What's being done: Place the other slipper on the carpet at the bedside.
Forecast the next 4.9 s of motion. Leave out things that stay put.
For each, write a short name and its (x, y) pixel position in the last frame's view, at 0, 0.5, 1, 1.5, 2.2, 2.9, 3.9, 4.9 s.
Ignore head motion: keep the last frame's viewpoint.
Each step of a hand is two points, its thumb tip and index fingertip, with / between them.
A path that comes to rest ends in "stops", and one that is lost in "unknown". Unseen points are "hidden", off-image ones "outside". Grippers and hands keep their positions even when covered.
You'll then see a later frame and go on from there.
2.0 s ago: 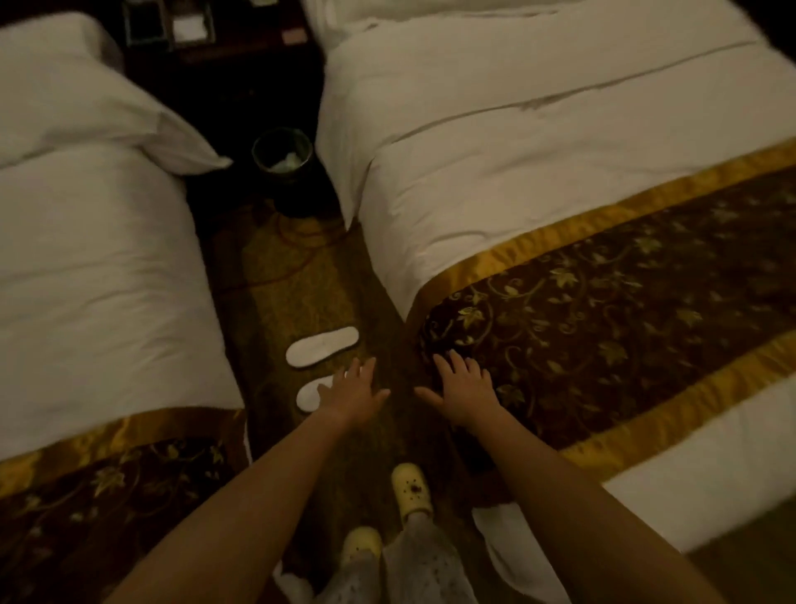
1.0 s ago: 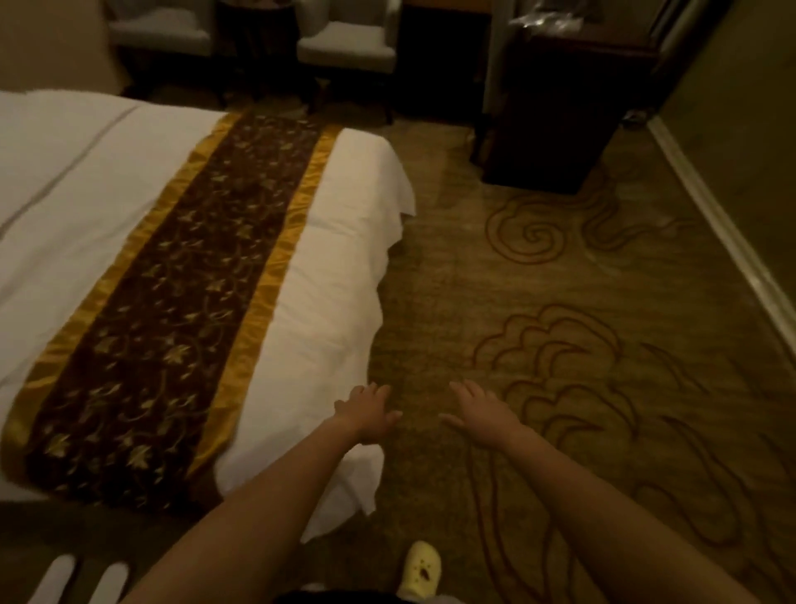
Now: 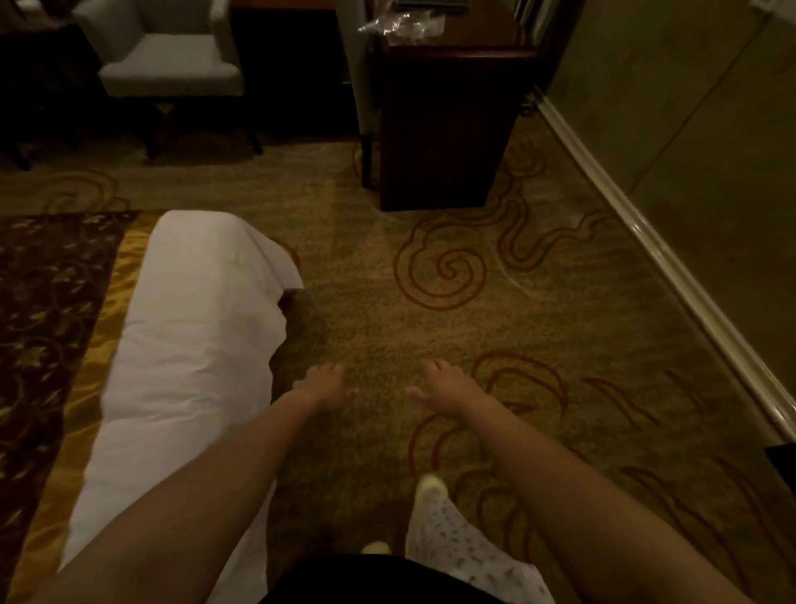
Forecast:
left hand: (357, 388)/(344, 362) (358, 259)/(344, 251) (330, 195)/(316, 194) (286, 131)/(274, 137) (226, 89)/(212, 98) (128, 69)/(118, 81) outside (7, 184)/(14, 199)
right hand: (406, 388)/(424, 361) (400, 251)/(411, 241) (359, 180)/(368, 179) (313, 108)/(316, 108) (241, 71)/(240, 74) (123, 41)/(117, 47) outside outside

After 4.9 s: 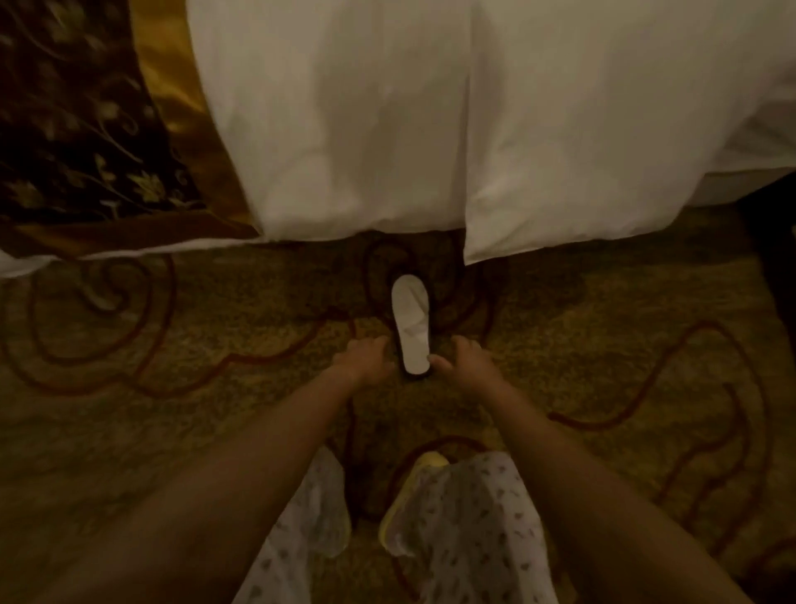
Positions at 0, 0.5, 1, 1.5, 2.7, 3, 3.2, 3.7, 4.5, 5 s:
white hotel slipper: (412, 324) (411, 325) (411, 317) (435, 306) (432, 310) (432, 310) (432, 310) (432, 310) (393, 322) (408, 327)
white hotel slipper: hidden hidden hidden (393, 321) (371, 312) (358, 326) stops
left hand: (394, 363)/(386, 337) (411, 330)/(396, 312) (397, 316)/(392, 308) (375, 316)/(374, 310) (357, 324)/(354, 307) (347, 344)/(342, 325) (347, 341)/(343, 328) (359, 325)/(358, 305) (389, 302)/(387, 291) (398, 331)/(390, 318)
right hand: (427, 355)/(453, 337) (413, 329)/(430, 321) (411, 317)/(425, 310) (436, 305)/(453, 303) (394, 303)/(385, 293) (361, 326)/(367, 314) (357, 331)/(367, 315) (411, 312)/(444, 297) (416, 315)/(404, 286) (416, 324)/(427, 311)

